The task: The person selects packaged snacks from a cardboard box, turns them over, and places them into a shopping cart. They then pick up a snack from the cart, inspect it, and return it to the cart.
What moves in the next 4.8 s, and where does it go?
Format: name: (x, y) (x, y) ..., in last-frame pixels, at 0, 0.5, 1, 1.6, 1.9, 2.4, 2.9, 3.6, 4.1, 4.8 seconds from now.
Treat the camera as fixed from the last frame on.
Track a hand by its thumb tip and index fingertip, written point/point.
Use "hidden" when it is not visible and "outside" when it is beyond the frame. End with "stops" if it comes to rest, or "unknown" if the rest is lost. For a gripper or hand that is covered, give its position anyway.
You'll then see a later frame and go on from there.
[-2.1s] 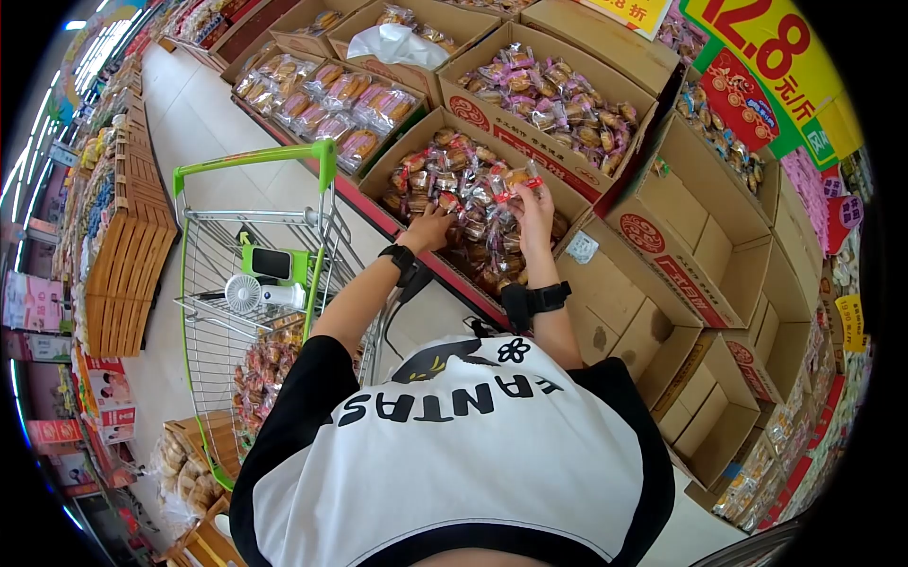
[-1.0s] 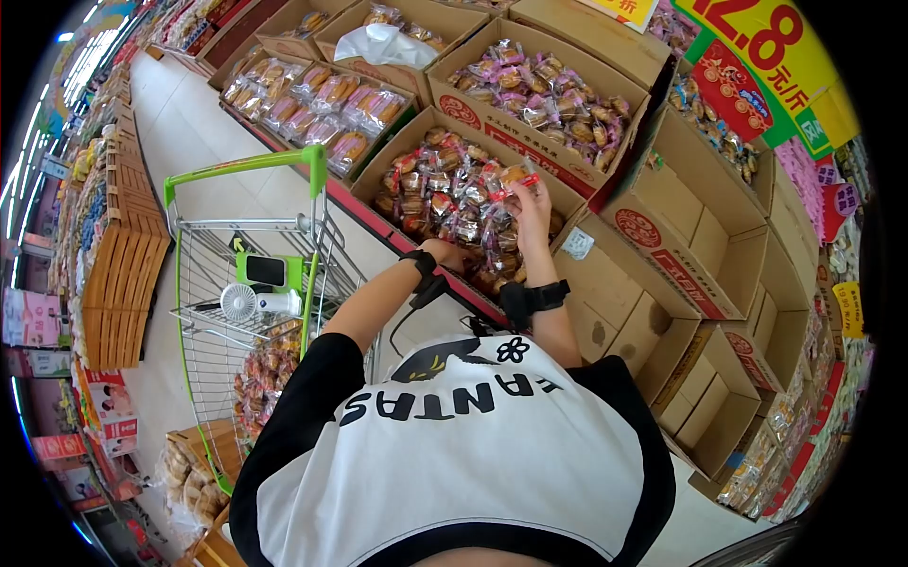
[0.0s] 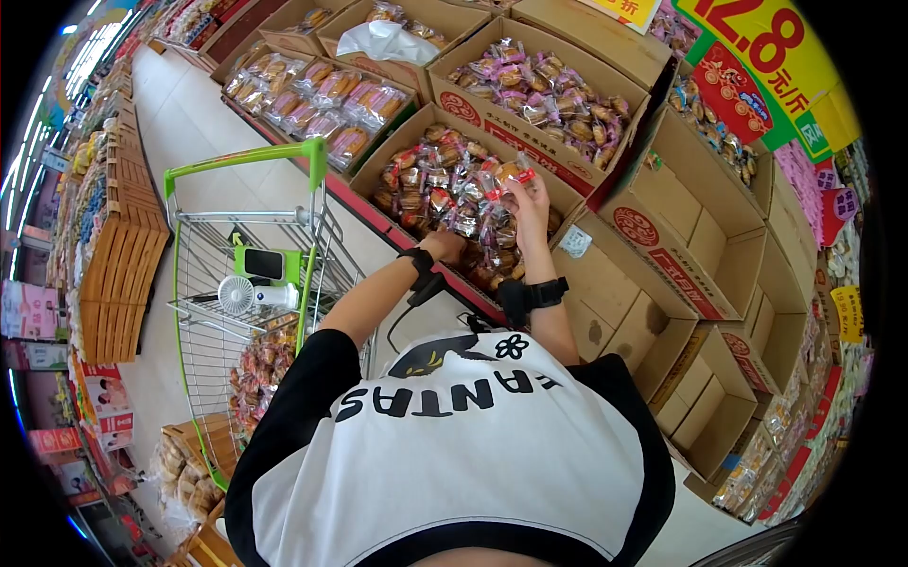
red-trimmed wrapped pastry: (511, 174) (479, 190) (447, 194) (434, 220) (432, 230) (427, 237) (402, 228) (321, 290) (271, 379) (283, 424)
red-trimmed wrapped pastry: hidden (423, 185) (437, 216) (405, 217) (417, 237) (413, 243) (393, 240) (319, 302) (274, 388) (288, 434)
left hand: (458, 257)/(460, 246) (431, 194)/(417, 178) (441, 226)/(435, 208) (391, 225)/(402, 206) (405, 238)/(414, 235) (393, 245)/(404, 239) (379, 254)/(367, 220) (320, 314)/(299, 291) (278, 396)/(256, 387) (278, 436)/(276, 432)
right hand: (512, 177)/(517, 166) (483, 188)/(481, 176) (467, 188)/(445, 188) (457, 188)/(429, 198) (450, 191)/(419, 209) (426, 224)/(421, 205) (406, 238)/(403, 196) (331, 312)/(311, 266) (283, 389)/(259, 364) (276, 415)/(278, 404)

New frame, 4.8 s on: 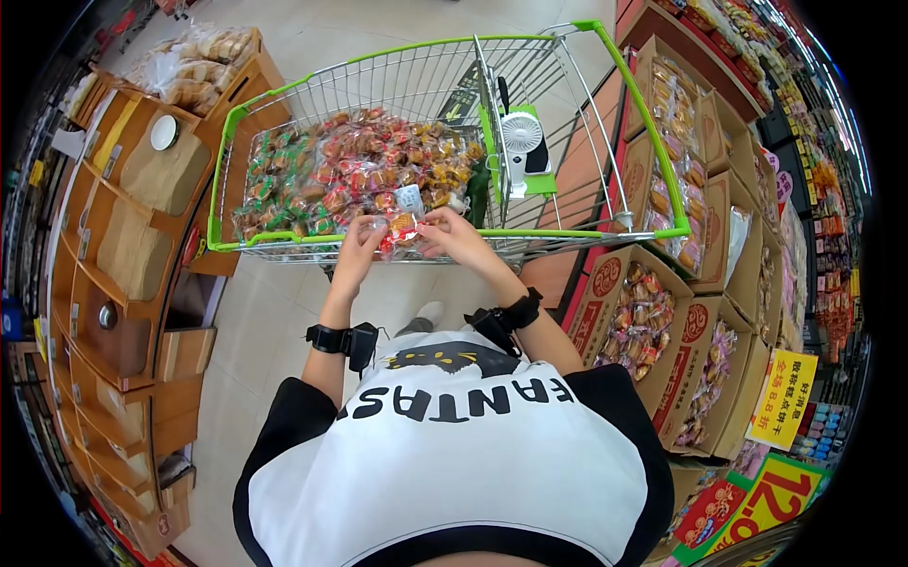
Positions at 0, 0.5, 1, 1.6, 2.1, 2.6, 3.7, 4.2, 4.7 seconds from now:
red-trimmed wrapped pastry: (403, 230) (350, 141) hidden hidden hidden hidden hidden hidden hidden
left hand: (384, 226)/(379, 215) (303, 156)/(294, 147) (391, 212)/(398, 209) (489, 247)/(495, 246) (555, 279)/(561, 280) (592, 315)/(595, 315) (613, 360)/(633, 353) (600, 361)/(617, 354) (604, 363)/(612, 349)
right hand: (421, 224)/(425, 216) (391, 156)/(389, 133) (427, 221)/(416, 210) (500, 260)/(494, 253) (572, 292)/(567, 281) (627, 334)/(626, 325) (641, 390)/(642, 388) (629, 377)/(629, 375) (618, 375)/(629, 373)

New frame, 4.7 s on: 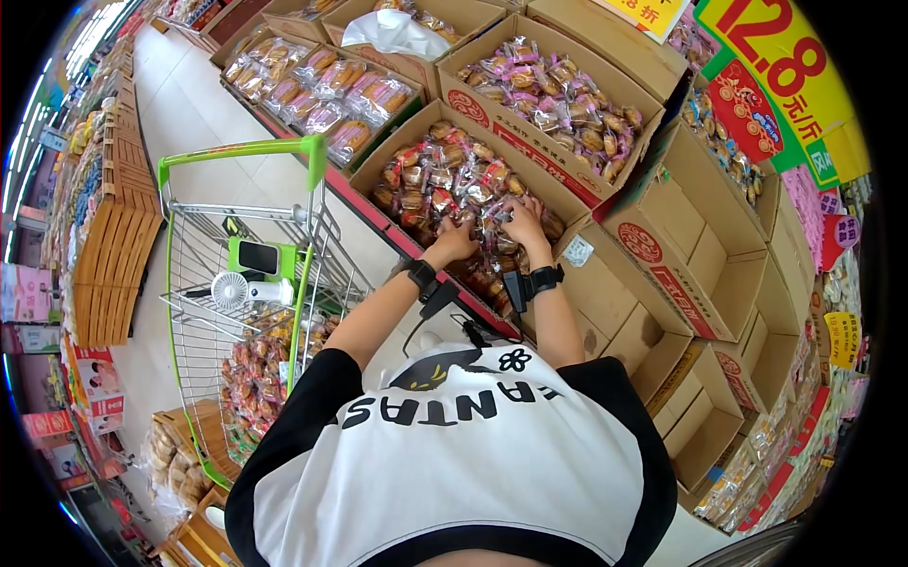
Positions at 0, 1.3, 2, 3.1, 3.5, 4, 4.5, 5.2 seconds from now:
red-trimmed wrapped pastry: hidden (480, 207) (456, 219) (422, 228) (422, 232) (411, 254) (333, 294) (269, 401)
red-trimmed wrapped pastry: hidden (408, 233) (394, 246) (412, 241) (413, 246) (404, 266) (331, 307) (273, 410)
left hand: (478, 240)/(470, 221) (382, 224)/(398, 207) (401, 247)/(395, 223) (414, 240)/(398, 248) (415, 241)/(398, 249) (403, 276)/(389, 274) (334, 320)/(320, 294) (265, 418)/(265, 411)
right hand: (503, 221)/(508, 205) (497, 202)/(485, 186) (472, 208)/(458, 192) (418, 251)/(421, 213) (417, 258)/(418, 218) (409, 281)/(407, 234) (339, 318)/(327, 279) (262, 399)/(262, 373)

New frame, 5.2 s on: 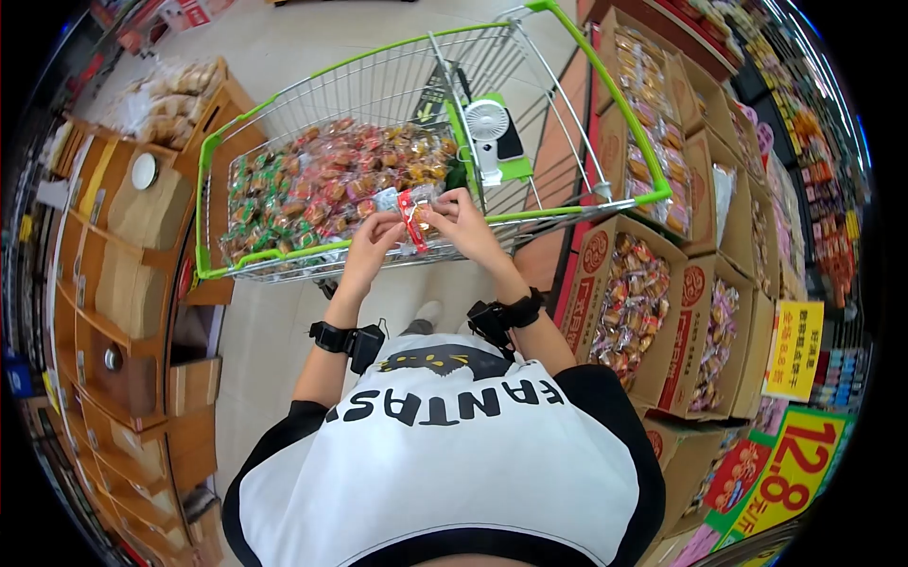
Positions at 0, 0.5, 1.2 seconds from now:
red-trimmed wrapped pastry: (420, 218) (354, 221) hidden
red-trimmed wrapped pastry: (410, 227) (349, 231) hidden
left hand: (399, 221)/(401, 216) (337, 229)/(343, 233) (351, 223)/(357, 222)
right hand: (423, 211)/(441, 196) (362, 215)/(364, 210) (384, 219)/(377, 205)

